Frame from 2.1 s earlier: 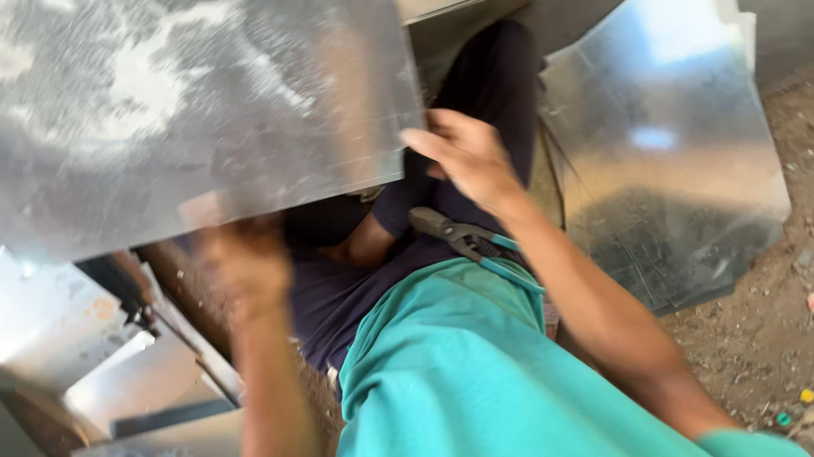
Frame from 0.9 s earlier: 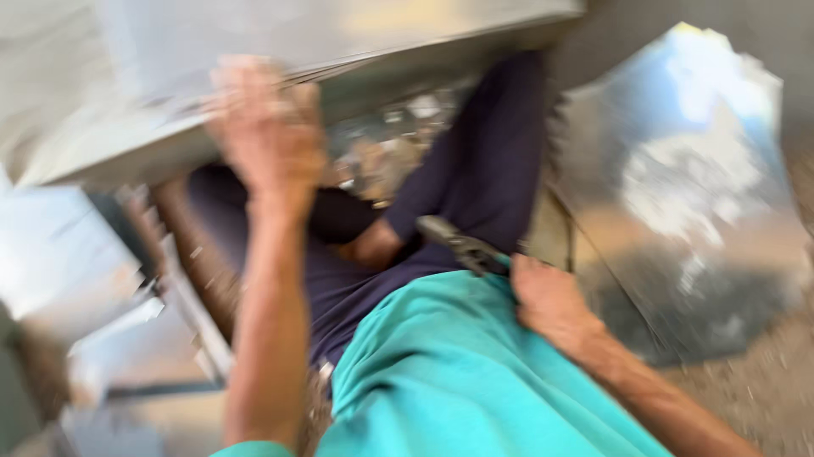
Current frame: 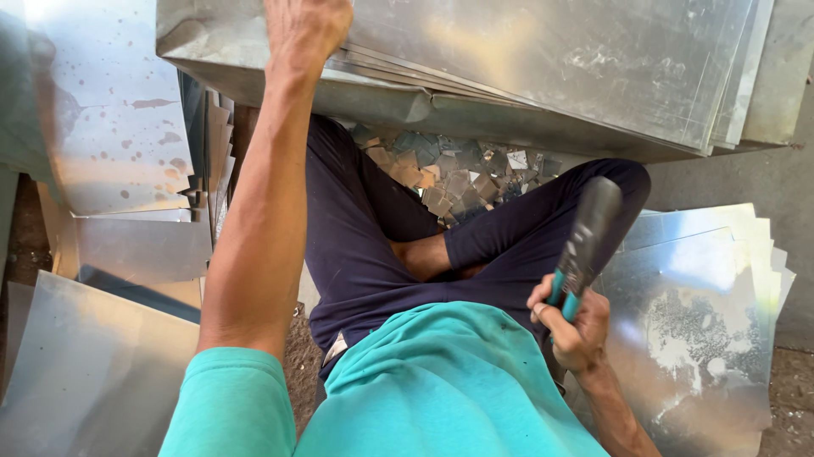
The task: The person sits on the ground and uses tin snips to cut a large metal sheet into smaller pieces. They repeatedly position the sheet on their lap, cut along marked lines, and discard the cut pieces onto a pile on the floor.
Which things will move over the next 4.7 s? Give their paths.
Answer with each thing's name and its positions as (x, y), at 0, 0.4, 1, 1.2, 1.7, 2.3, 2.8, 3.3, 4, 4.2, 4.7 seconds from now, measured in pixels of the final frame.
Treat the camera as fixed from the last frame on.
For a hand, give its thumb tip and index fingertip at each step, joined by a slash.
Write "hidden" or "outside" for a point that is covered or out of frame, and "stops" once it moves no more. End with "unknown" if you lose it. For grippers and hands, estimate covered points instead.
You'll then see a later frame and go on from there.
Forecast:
teal-handled tin snips: (576, 260) (536, 246) (474, 305) (478, 324) (479, 262) (529, 241) (556, 267) (490, 235) (490, 231) (511, 274) (507, 271)
scratched metal sheet with scribed lines: (541, 57) (541, 57) (541, 57) (541, 57) (541, 57) (556, 35) (598, 97) (576, 110) (583, 117) (512, 124) (438, 117)
right hand: (540, 305)/(535, 295) (522, 306)/(507, 292) (559, 337)/(542, 346) (518, 302)/(508, 290) (505, 314)/(483, 277) (519, 313)/(507, 309) (516, 301)/(506, 286) (476, 291)/(459, 258) (481, 279)/(481, 282) (524, 304)/(507, 288) (506, 302)/(498, 269)

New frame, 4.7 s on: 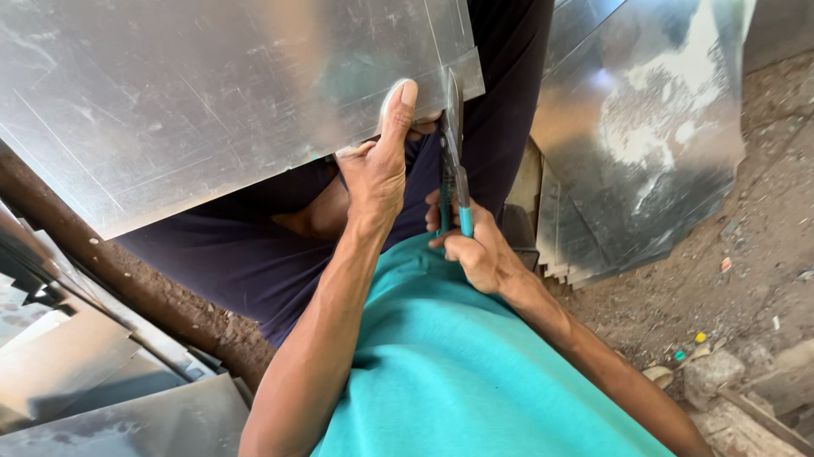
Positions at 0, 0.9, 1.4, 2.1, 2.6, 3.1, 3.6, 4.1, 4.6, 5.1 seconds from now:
teal-handled tin snips: (454, 165) (497, 184) (446, 205) (401, 177) (407, 173) (493, 181) (490, 167) (510, 183) (501, 182) (400, 200)
scratched metal sheet with scribed lines: (229, 83) (187, 113) (296, 116) (309, 134) (328, 102) (258, 58) (294, 45) (239, 40) (213, 105) (355, 103)
left hand: (413, 96)/(412, 86) (433, 104)/(417, 106) (248, 188)/(261, 183) (306, 172)/(311, 157) (235, 67)/(269, 119) (459, 103)/(457, 96) (466, 104)/(463, 91) (464, 100)/(460, 99) (179, 149)/(186, 150) (292, 185)/(291, 169)
right hand: (451, 246)/(429, 205) (495, 237)/(491, 233) (477, 270)/(462, 259) (439, 254)/(414, 226) (449, 242)/(446, 234) (486, 261)/(460, 225) (480, 243)/(464, 224) (527, 235)/(526, 229) (498, 248)/(491, 245) (435, 274)/(407, 248)

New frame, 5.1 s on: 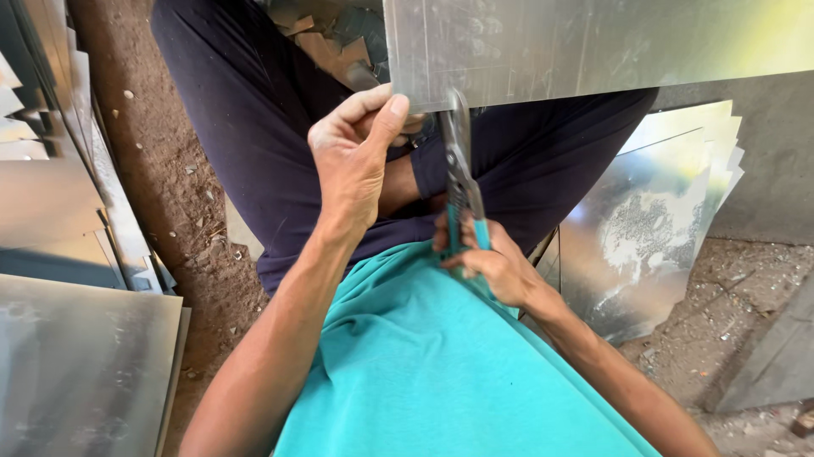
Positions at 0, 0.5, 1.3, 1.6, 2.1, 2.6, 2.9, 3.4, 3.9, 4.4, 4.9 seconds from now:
teal-handled tin snips: (463, 180) (452, 170) (523, 193) (527, 181) (522, 181) (506, 193) (504, 210) (486, 167) (479, 170) (533, 199) (538, 178)
scratched metal sheet with scribed lines: (591, 38) (569, 43) (370, 11) (398, 14) (396, 6) outside (543, 38) (598, 60) (585, 67) outside outside
left hand: (396, 112)/(396, 99) (397, 108)/(400, 104) (514, 99)/(510, 100) (552, 99)/(545, 98) (561, 90)/(551, 88) (420, 59)/(431, 71) (407, 68)/(409, 71) (456, 101)/(457, 96) (454, 42)/(445, 62) (516, 86)/(508, 89) (541, 116)/(535, 105)
right hand: (467, 259)/(441, 228) (456, 245)/(445, 233) (492, 261)/(475, 223) (490, 241)/(482, 202) (510, 229)/(510, 232) (505, 257)/(499, 252) (499, 272)/(487, 258) (482, 247)/(459, 208) (476, 234)/(471, 235) (514, 262)/(496, 227) (512, 236)/(501, 210)

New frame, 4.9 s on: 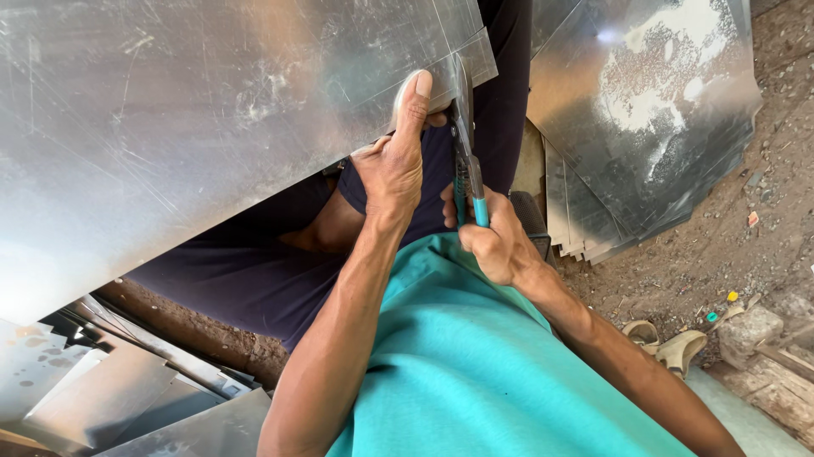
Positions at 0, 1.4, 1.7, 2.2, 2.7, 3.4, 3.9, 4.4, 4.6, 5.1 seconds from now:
teal-handled tin snips: (467, 155) (526, 155) (514, 154) (468, 161) (429, 191) (367, 193) (382, 183) (442, 141) (442, 131) (443, 128)
scratched metal sheet with scribed lines: (203, 102) (699, 92) (727, 102) (661, 85) stops
metal sheet with dark smudges: hidden outside outside outside outside (350, 1) (362, 18) (190, 96) (201, 87) (197, 92)
left hand: (423, 101)/(418, 84) (679, 183)/(649, 171) (688, 176)/(671, 173) (335, 95)/(250, 66) (237, 183)/(244, 175) (259, 200)/(262, 189) (158, 128)/(215, 162) (354, 80)/(365, 73) (372, 72)/(383, 66) (360, 69)/(367, 60)
right hand: (469, 234)/(450, 206) (495, 212)/(486, 208) (492, 209)/(481, 205) (478, 231)/(466, 223) (469, 249)/(460, 239) (420, 261)/(394, 237) (431, 243)/(428, 236) (456, 227)/(430, 192) (447, 221)/(424, 179) (450, 187)/(453, 185)

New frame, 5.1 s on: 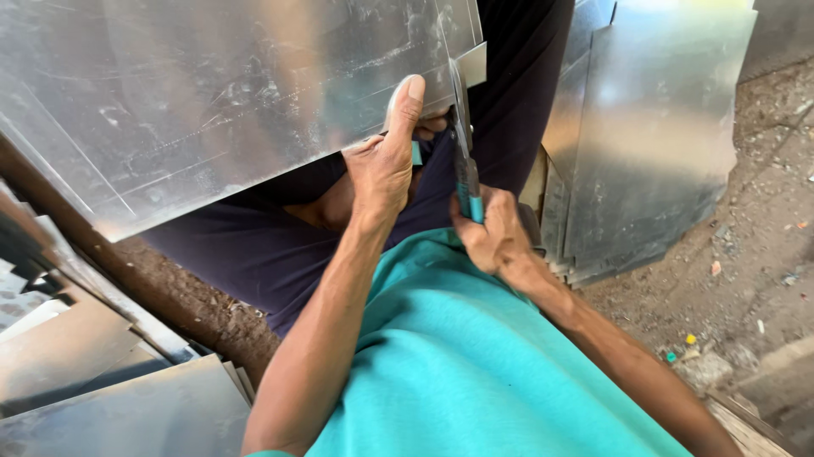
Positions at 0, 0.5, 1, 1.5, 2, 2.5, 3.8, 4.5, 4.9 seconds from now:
teal-handled tin snips: (466, 155) (480, 151) (412, 217) (388, 203) (397, 195) (461, 180) (447, 172) (402, 206) (394, 188)
metal sheet with dark smudges: (235, 83) (224, 85) (370, 38) (403, 48) (407, 44) (208, 89) (147, 101) (402, 22) (397, 39)
left hand: (408, 89)/(411, 81) (360, 144)/(336, 116) (281, 197)/(288, 186) (291, 190)/(294, 179) (208, 98)/(241, 148) (412, 103)/(423, 99) (198, 170)/(197, 159) (290, 194)/(292, 179) (294, 198)/(298, 186)
right hand: (465, 211)/(467, 209) (501, 224)/(497, 218) (449, 283)/(423, 260) (423, 279)/(398, 250) (434, 261)/(431, 256) (455, 255)/(436, 220) (471, 231)/(468, 228) (442, 275)/(409, 245) (439, 258)/(416, 234)

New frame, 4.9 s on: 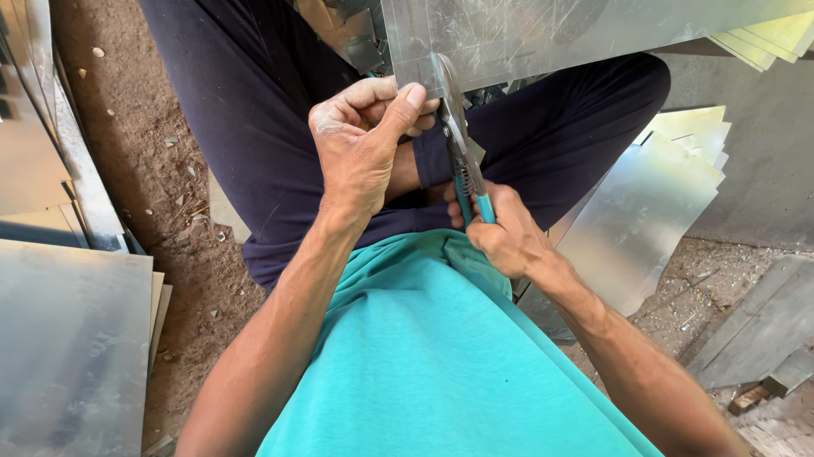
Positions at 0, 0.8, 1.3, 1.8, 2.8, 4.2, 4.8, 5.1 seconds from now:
teal-handled tin snips: (464, 152) (499, 174) (505, 149) (512, 140) (424, 145) (499, 162) (500, 154) (482, 177)
metal sheet with dark smudges: (566, 25) outside outside outside (526, 1) outside outside outside
left hand: (413, 96)/(415, 90) (483, 73)/(479, 77) (506, 75)/(504, 78) (490, 32)/(467, 30) (365, 61)/(365, 58) (511, 80)/(506, 73) (514, 78)/(505, 72) (501, 62)/(477, 46)
right hand: (474, 231)/(454, 205) (478, 244)/(465, 206) (486, 215)/(474, 188) (519, 200)/(517, 195) (431, 232)/(405, 188) (468, 223)/(458, 186) (480, 204)/(474, 204) (482, 219)/(477, 213)

